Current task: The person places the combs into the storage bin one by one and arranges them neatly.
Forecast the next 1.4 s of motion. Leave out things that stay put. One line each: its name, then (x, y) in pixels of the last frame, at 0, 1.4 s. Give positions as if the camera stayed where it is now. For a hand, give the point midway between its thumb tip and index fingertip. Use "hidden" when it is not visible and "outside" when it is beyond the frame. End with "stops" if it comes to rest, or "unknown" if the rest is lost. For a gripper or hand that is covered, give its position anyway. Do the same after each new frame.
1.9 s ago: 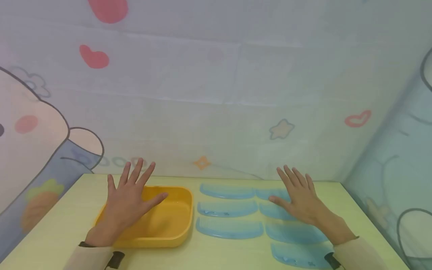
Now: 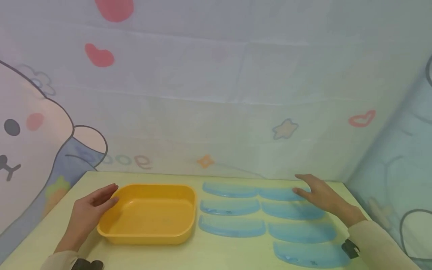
right hand: (288, 179) (290, 192)

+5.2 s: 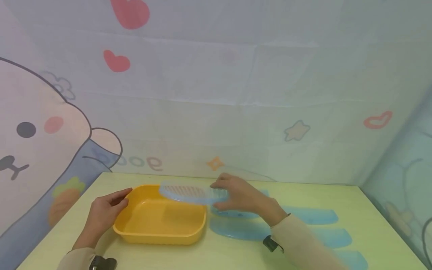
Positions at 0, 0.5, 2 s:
translucent blue comb: (194, 196) (175, 198) (163, 222)
right hand: (211, 193) (195, 196) (181, 215)

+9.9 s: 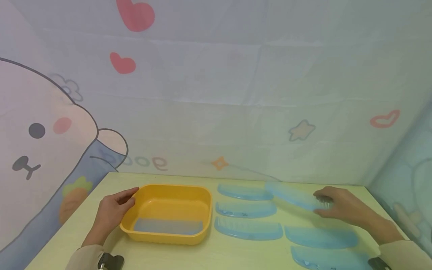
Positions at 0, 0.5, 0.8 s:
translucent blue comb: (298, 198) (275, 196) (259, 194)
right hand: (305, 200) (283, 197) (269, 194)

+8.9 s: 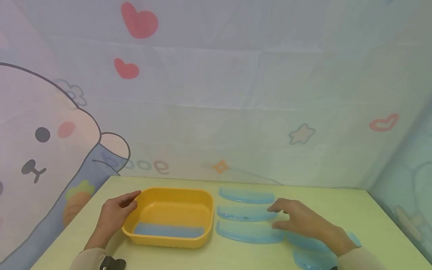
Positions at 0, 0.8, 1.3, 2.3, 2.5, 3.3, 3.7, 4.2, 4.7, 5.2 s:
translucent blue comb: (315, 243) (315, 243) (315, 243) (322, 236) (323, 236) (321, 229) (319, 226) (304, 210) (268, 200) (237, 198)
right hand: (264, 213) (302, 224) (321, 230) (329, 232) (332, 232) (332, 228) (329, 226) (309, 213) (277, 204) (248, 201)

